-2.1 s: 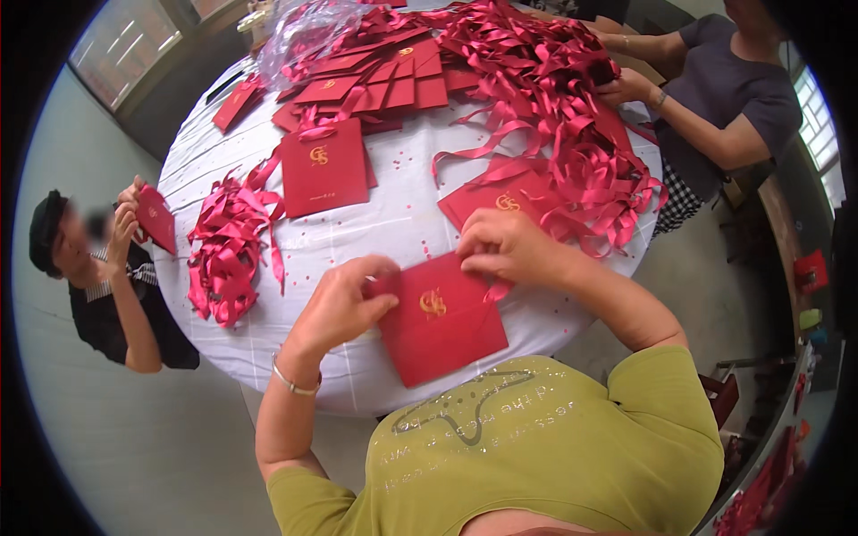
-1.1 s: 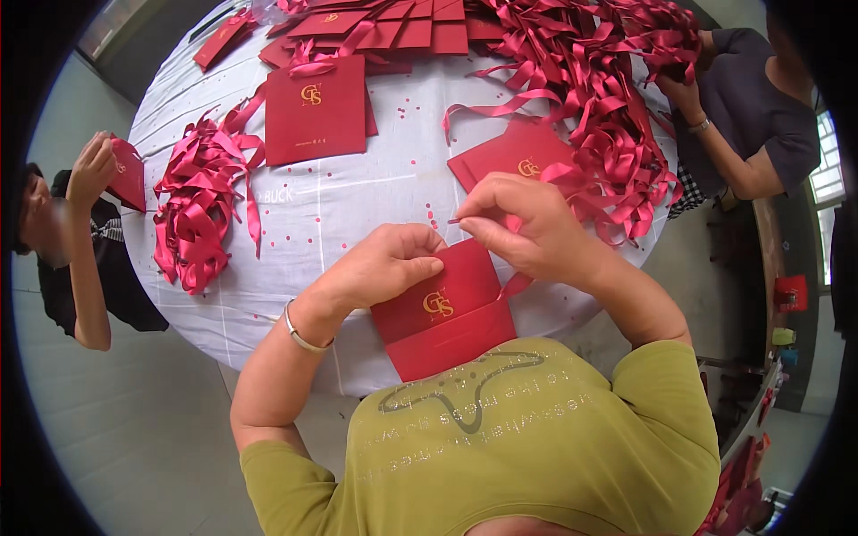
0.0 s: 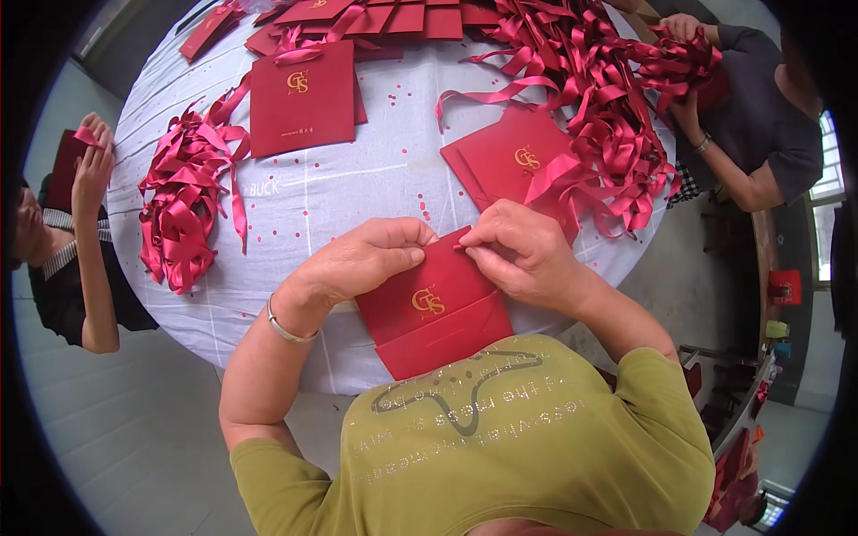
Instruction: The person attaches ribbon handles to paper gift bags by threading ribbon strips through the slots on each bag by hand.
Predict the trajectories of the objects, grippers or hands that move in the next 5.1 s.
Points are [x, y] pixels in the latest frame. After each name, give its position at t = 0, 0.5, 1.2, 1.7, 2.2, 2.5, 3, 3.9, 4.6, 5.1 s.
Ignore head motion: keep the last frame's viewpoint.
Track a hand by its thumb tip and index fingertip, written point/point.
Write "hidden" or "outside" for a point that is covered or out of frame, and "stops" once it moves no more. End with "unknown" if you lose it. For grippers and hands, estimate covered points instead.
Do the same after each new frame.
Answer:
pink satin ribbon strip: hidden hidden hidden hidden [499, 283] [506, 282] [505, 279] [510, 240] [536, 214] [511, 299]
left hand: [426, 256]/[440, 256] [426, 253]/[443, 253] [427, 258]/[442, 254] [416, 256]/[428, 247] [424, 258]/[431, 253] [437, 264]/[422, 253] [443, 269]/[429, 259] [432, 257]/[427, 252] [428, 251]/[419, 250] [407, 253]/[410, 229]
right hand: [475, 251]/[473, 244] [468, 256]/[468, 248] [457, 264]/[459, 254] [449, 258]/[451, 251] [445, 253]/[449, 239] [443, 233]/[437, 218] [439, 262]/[423, 254] [531, 243]/[514, 221] [640, 188]/[619, 153] [450, 215]/[439, 204]

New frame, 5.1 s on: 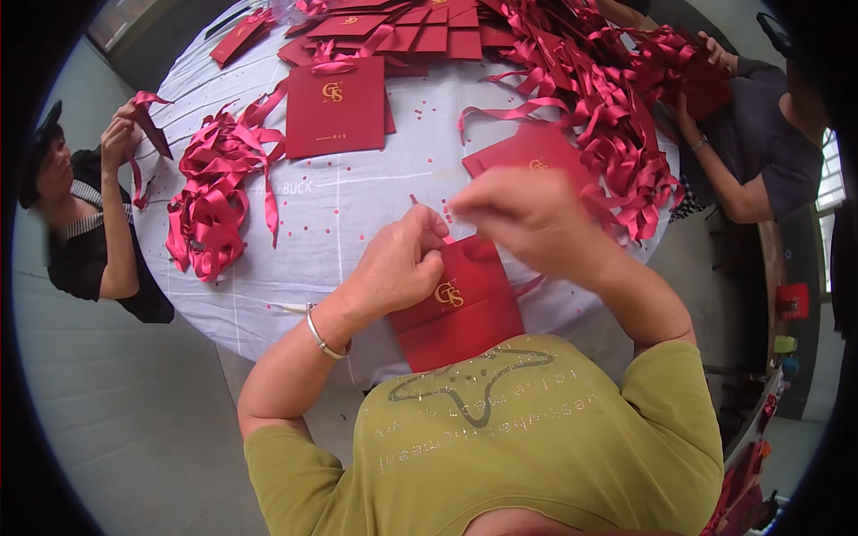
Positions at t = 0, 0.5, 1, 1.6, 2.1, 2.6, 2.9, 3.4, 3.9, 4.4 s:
red paper gift bag with gold logo: [453, 303] [440, 301] [449, 303] [444, 305] [445, 307] [441, 308] [436, 321] [447, 317] [452, 314] [470, 301]
pink satin ribbon strip: [526, 285] [426, 229] [445, 217] [437, 220] [441, 218] [441, 215] [440, 212] [438, 206] [441, 205] [486, 297]
left hand: [430, 252]/[433, 231] [412, 253]/[417, 230] [393, 268]/[407, 260] [400, 265]/[406, 275] [403, 266]/[416, 274] [401, 263]/[410, 272] [409, 260]/[412, 268] [408, 258]/[410, 265] [402, 265]/[404, 273] [423, 279]/[410, 264]
right hand: [473, 212]/[464, 203] [443, 243]/[436, 231] [461, 249]/[457, 240] [440, 270]/[436, 252] [432, 280]/[433, 271] [423, 274]/[428, 272] [423, 273]/[424, 268] [418, 269]/[419, 264] [421, 264]/[418, 260] [436, 262]/[426, 256]

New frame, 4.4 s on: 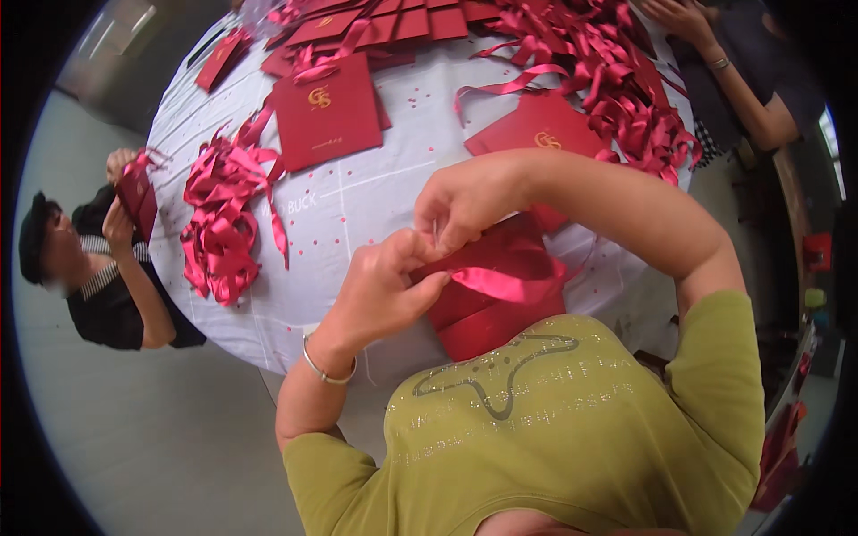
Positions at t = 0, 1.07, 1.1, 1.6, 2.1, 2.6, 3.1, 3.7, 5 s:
red paper gift bag with gold logo: [491, 292] [487, 287] [487, 287] [490, 290] [488, 289] [488, 291] [466, 277] [412, 140] [443, 295]
pink satin ribbon strip: [507, 285] [485, 279] [485, 278] [482, 271] [481, 269] [466, 256] [444, 230] hidden [400, 189]
left hand: [438, 275]/[423, 262] [437, 282]/[420, 269] [436, 281]/[421, 269] [440, 275]/[428, 264] [443, 274]/[440, 257] [443, 278]/[448, 262] [412, 248]/[420, 236] [326, 177]/[330, 166] [425, 255]/[412, 234]
right hand: [450, 256]/[440, 251] [450, 196]/[468, 188] [456, 209]/[474, 199] [440, 186]/[445, 186] [426, 194]/[439, 197] [413, 158]/[432, 166] [497, 197]/[503, 197] [473, 155]/[468, 126] [467, 256]/[470, 247]

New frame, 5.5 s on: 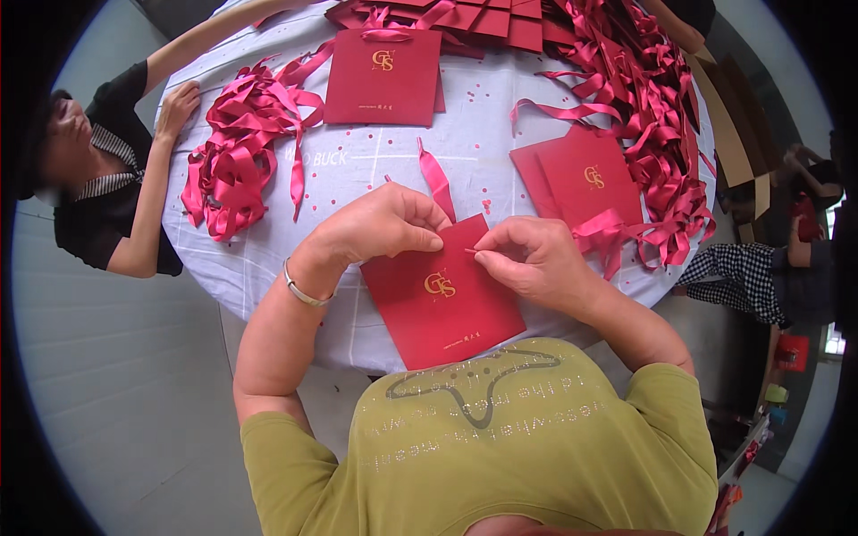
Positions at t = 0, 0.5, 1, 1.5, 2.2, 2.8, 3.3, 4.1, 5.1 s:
red paper gift bag with gold logo: [444, 293] [444, 294] [440, 297] [455, 309] [456, 308] [462, 313] [460, 308] [454, 299] [453, 301]
pink satin ribbon strip: [436, 181] [438, 180] [434, 181] [433, 181] [405, 204] [409, 215] [405, 209] [437, 179] [438, 173]
pink satin ribbon strip: [599, 230] [596, 226] [578, 233] [540, 261] [537, 259] [536, 259] [505, 265] [497, 253] [446, 215]
left hand: [440, 246]/[445, 238] [441, 245]/[450, 237] [442, 245]/[448, 239] [462, 252]/[447, 245] [473, 259]/[456, 250] [472, 265]/[461, 255] [470, 256]/[454, 250] [459, 243]/[447, 239] [433, 242]/[442, 227]
right hand: [482, 257]/[481, 249] [478, 247]/[480, 242] [462, 243]/[470, 241] [467, 228]/[463, 223] [459, 199]/[455, 186] [474, 247]/[474, 232] [449, 152]/[447, 140] [552, 270]/[558, 266] [470, 237]/[469, 232]

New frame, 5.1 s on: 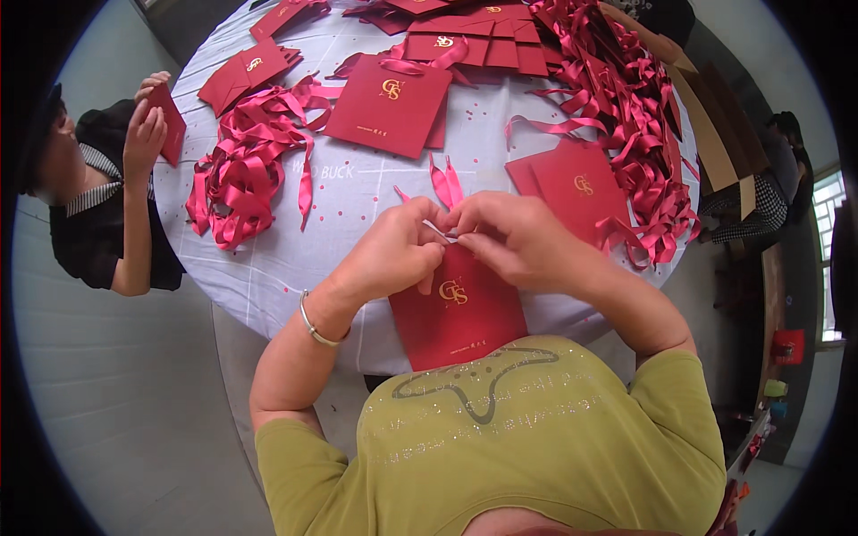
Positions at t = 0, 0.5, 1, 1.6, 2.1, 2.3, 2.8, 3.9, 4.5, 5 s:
red paper gift bag with gold logo: [457, 303] [469, 293] [466, 298] [465, 298] [466, 302] [469, 298] [489, 296] [455, 283] [383, 105] [378, 104]
pink satin ribbon strip: [449, 222] [469, 204] [459, 201] [457, 198] [457, 199] [445, 184] [532, 290] [459, 230] [391, 64] [382, 63]
left hand: [436, 249]/[445, 234] [417, 252]/[423, 251] [424, 255]/[426, 259] [425, 255]/[428, 258] [429, 257]/[431, 259] [430, 263]/[431, 258] [451, 279]/[455, 270] [418, 237]/[409, 219] [355, 161]/[341, 142] [379, 177]/[374, 165]
right hand: [472, 241]/[472, 235] [490, 228]/[494, 219] [474, 261]/[465, 252] [452, 265]/[456, 258] [444, 263]/[446, 254] [448, 258]/[450, 249] [444, 267]/[434, 259] [495, 227]/[494, 214] [435, 69]/[444, 65] [542, 216]/[544, 162]

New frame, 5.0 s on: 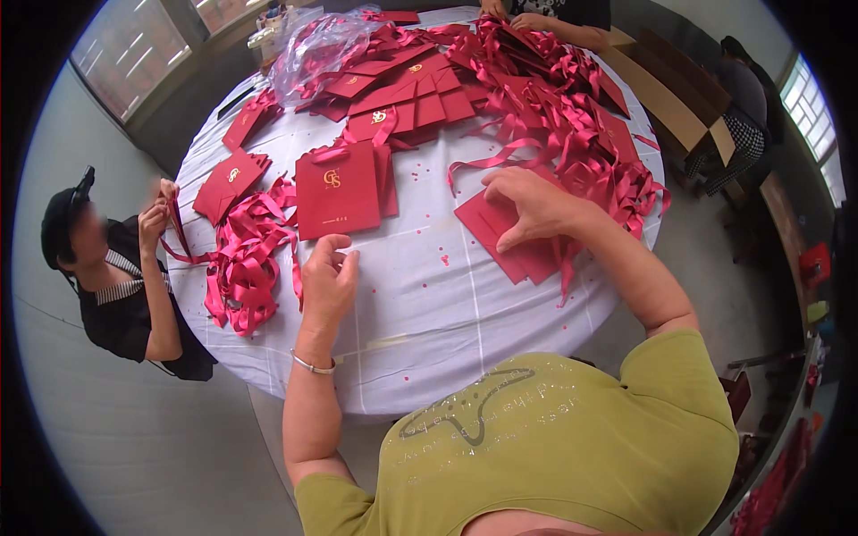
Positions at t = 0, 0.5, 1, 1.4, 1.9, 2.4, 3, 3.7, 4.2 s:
red paper gift bag with gold logo: [509, 226] [475, 276] [467, 321] [478, 366] [463, 341] [464, 354] [461, 353] [459, 344] [457, 353]
pink satin ribbon strip: hidden hidden hidden [569, 251] [567, 264] [565, 248] [569, 276] [563, 270] [560, 272]
left hand: [354, 253]/[347, 244] [430, 266]/[412, 238] [421, 312]/[408, 288] [460, 326]/[455, 310] [444, 298]/[436, 295] [455, 306]/[455, 302] [458, 308]/[466, 307] [451, 308]/[464, 308] [452, 312]/[458, 310]
right hand: [503, 245]/[490, 196] [409, 240]/[421, 221] [496, 273]/[490, 250] [490, 313]/[486, 298] [577, 276]/[568, 278] [531, 290]/[526, 282] [488, 299]/[487, 295] [478, 313]/[475, 305] [471, 315]/[471, 308]

